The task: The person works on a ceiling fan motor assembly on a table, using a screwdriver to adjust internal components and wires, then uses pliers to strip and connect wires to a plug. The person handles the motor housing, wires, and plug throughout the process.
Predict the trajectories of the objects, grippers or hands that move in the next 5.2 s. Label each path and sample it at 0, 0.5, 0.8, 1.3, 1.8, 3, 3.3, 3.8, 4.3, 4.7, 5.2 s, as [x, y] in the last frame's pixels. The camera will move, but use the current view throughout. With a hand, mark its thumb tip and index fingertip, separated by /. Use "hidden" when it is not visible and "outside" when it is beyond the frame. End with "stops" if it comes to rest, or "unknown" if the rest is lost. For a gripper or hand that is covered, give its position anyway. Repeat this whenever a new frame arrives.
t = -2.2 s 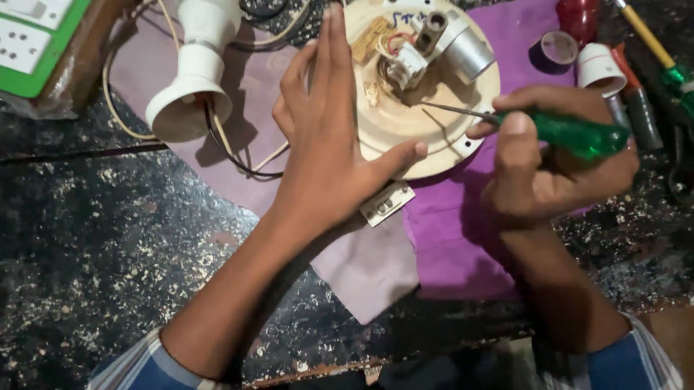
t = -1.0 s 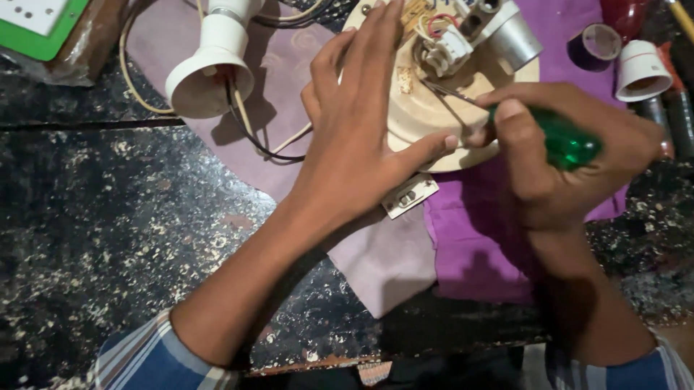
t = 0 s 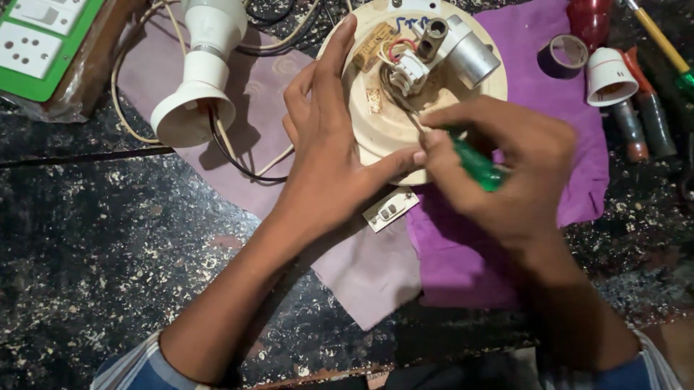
small green-handled screwdriver: [455, 149] [466, 150] [469, 140] [617, 157] [649, 129] [516, 166] [516, 166] [516, 166] [516, 166] [516, 166] hidden
cream ceiling fan motor: [420, 91] [415, 90] [414, 88] [416, 93] [422, 108] [416, 98] [420, 98] [417, 99] [419, 88] [419, 81] [399, 100]
orange-handled pliers: [642, 103] [642, 103] [642, 103] [642, 103] [642, 103] [618, 93] [660, 141] [654, 152] [539, 84] [622, 26] [510, 49]
left hand: [425, 163]/[342, 28] [426, 162]/[342, 24] [426, 162]/[340, 27] [433, 163]/[374, 47] [430, 115]/[388, 47] [394, 92]/[373, 32] [371, 72]/[357, 29] [382, 81]/[372, 13] [386, 97]/[380, 6] [378, 97]/[374, 9] [352, 115]/[357, 26]
right hand: [441, 132]/[437, 119] [443, 121]/[436, 112] [455, 117]/[441, 112] [606, 128]/[570, 134] [599, 69]/[583, 65] [581, 128]/[620, 126] [675, 167]/[665, 169] [678, 247]/[585, 163] [543, 117]/[552, 44] [594, 123]/[562, 22] [549, 90]/outside

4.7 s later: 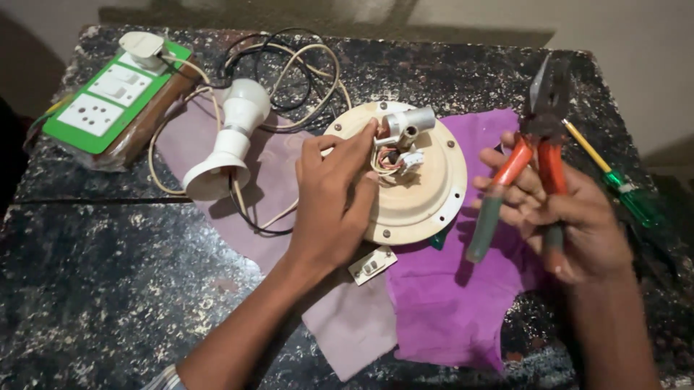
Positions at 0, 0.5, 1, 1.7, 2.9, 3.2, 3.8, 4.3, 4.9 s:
cream ceiling fan motor: [401, 173] [396, 180] [399, 175] [406, 177] [383, 169] stops
orange-handled pliers: [537, 152] [464, 159] [439, 163] [404, 152] [405, 191] [401, 190] [398, 190] [394, 196] [401, 210]
left hand: [371, 183]/[371, 125] [350, 194]/[359, 135] [346, 182]/[354, 135] [324, 161]/[312, 120] [392, 178]/[419, 197] [384, 174]/[410, 193] [376, 173]/[387, 208] [400, 202]/[383, 194] [428, 349]/[392, 210]
right hand: [528, 215]/[500, 143] [494, 189]/[457, 123] [484, 201]/[428, 116] [457, 207]/[425, 144] [442, 243]/[477, 214] [441, 242]/[460, 183] [452, 262]/[431, 226] [435, 312]/[410, 236] [407, 275]/[435, 242]

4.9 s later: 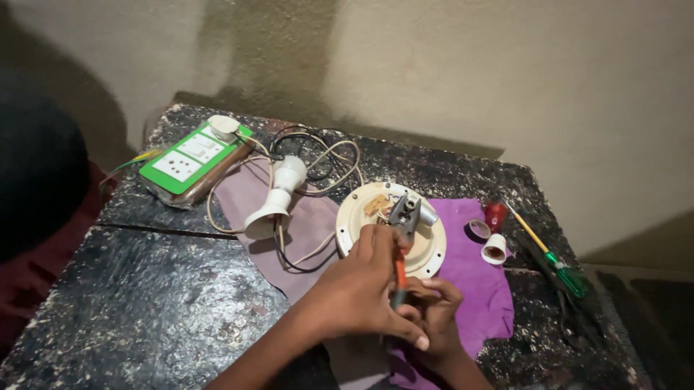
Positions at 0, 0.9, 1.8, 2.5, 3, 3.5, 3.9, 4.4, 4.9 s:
cream ceiling fan motor: [388, 227] [388, 227] [388, 227] [391, 221] [396, 211] [393, 224] stops
orange-handled pliers: [400, 247] [374, 203] [369, 192] [378, 208] [420, 228] [439, 246] [467, 271] [462, 245] [460, 250]
green and white socket board: [195, 155] [195, 155] [195, 155] [195, 155] [195, 155] [195, 155] [195, 155] [195, 155] [214, 148]
left hand: [421, 345]/[396, 242] [343, 208]/[364, 191] [346, 195]/[360, 180] [353, 237]/[354, 198] [419, 234]/[391, 240] [426, 254]/[433, 242] [459, 278]/[458, 266] [258, 104]/[248, 107] [251, 135]/[249, 111]
right hand: [400, 308]/[424, 281] [462, 268]/[466, 249] [493, 240]/[471, 241] [484, 238]/[465, 232] [444, 278]/[441, 219] [438, 258]/[433, 245] [439, 286]/[450, 261] [450, 260]/[473, 243] [465, 250]/[476, 243]

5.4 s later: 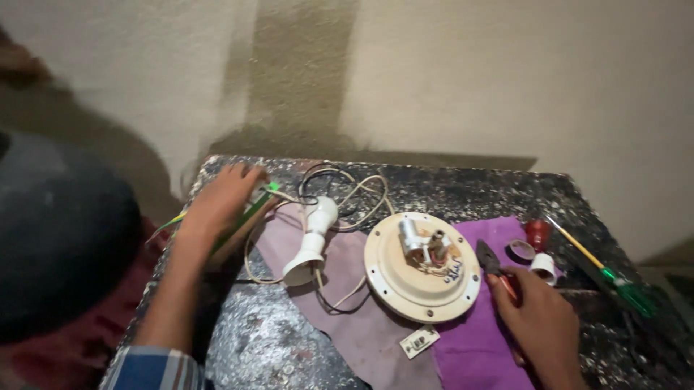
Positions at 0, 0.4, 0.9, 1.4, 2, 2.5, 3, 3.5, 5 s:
white three-pin plug with cord: hidden [262, 190] [255, 185] [259, 187] [267, 205] [267, 204] [258, 200] stops
left hand: [259, 197]/[264, 179] [266, 202]/[264, 173] [269, 198]/[244, 174] [267, 200]/[254, 179] [283, 219]/[266, 193] [275, 218]/[263, 193] [275, 212]/[236, 204] [279, 213]/[235, 207] [274, 209]/[238, 198]
right hand: [493, 282]/[507, 273] [497, 283]/[502, 278] [497, 283]/[503, 280] [500, 283]/[505, 279] [519, 278]/[516, 278] [517, 279]/[516, 280] [512, 276]/[514, 277] [512, 275]/[513, 275] [517, 280]/[519, 282]

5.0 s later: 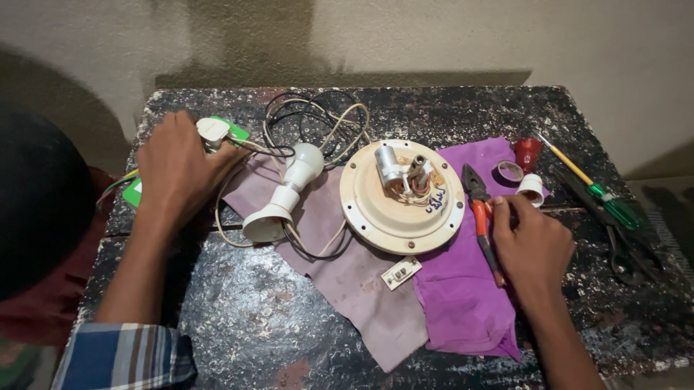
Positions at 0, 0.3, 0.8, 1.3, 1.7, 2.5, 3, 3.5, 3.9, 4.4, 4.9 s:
green and white socket board: [190, 163] [205, 175] [202, 175] [203, 176] [206, 178] [211, 174] [209, 175] [205, 179] [214, 155] [207, 159] [207, 159]
white three-pin plug with cord: [213, 130] [220, 140] [214, 127] [219, 131] [217, 125] [222, 122] [223, 125] [218, 121] [226, 79] [305, 97] [400, 196]
left hand: [235, 145]/[191, 134] [222, 157]/[205, 121] [216, 143]/[212, 128] [212, 140]/[209, 121] [214, 137]/[205, 122] [212, 135]/[207, 121] [230, 146]/[212, 131] [228, 147]/[212, 128] [232, 145]/[209, 127] [272, 113]/[285, 89] [384, 221]/[398, 171]
right hand: [501, 203]/[503, 204] [465, 207]/[465, 203] [209, 137]/[226, 120] [206, 141]/[224, 117] [211, 133]/[223, 113] [215, 133]/[224, 109] [235, 140]/[229, 108] [211, 127]/[231, 111] [234, 79]/[232, 72] [319, 105]/[311, 70] [415, 216]/[408, 175]

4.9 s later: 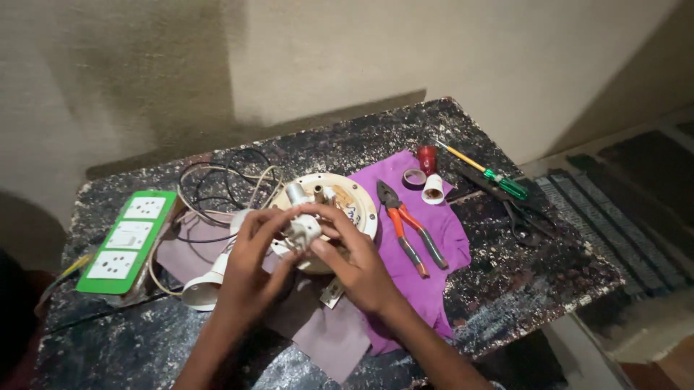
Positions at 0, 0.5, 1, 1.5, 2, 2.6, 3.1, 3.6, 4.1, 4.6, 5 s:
white three-pin plug with cord: [304, 230] [330, 260] [320, 267] [319, 257] [316, 254] [318, 253] [328, 244] [326, 244] [328, 244] [328, 244] [318, 244]
left hand: [297, 254]/[296, 208] [317, 280]/[310, 243] [310, 270]/[309, 241] [320, 283]/[305, 242] [313, 276]/[300, 238] [307, 271]/[305, 236] [288, 254]/[290, 214] [289, 262]/[293, 222] [286, 260]/[291, 219] [295, 258]/[296, 221] [308, 275]/[302, 230]
right hand: [317, 244]/[307, 209] [332, 273]/[332, 245] [323, 277]/[330, 247] [339, 258]/[326, 234] [341, 252]/[324, 233] [342, 256]/[327, 234] [357, 246]/[342, 228] [355, 245]/[343, 227] [353, 245]/[344, 228] [347, 244]/[337, 231] [342, 247]/[331, 229]

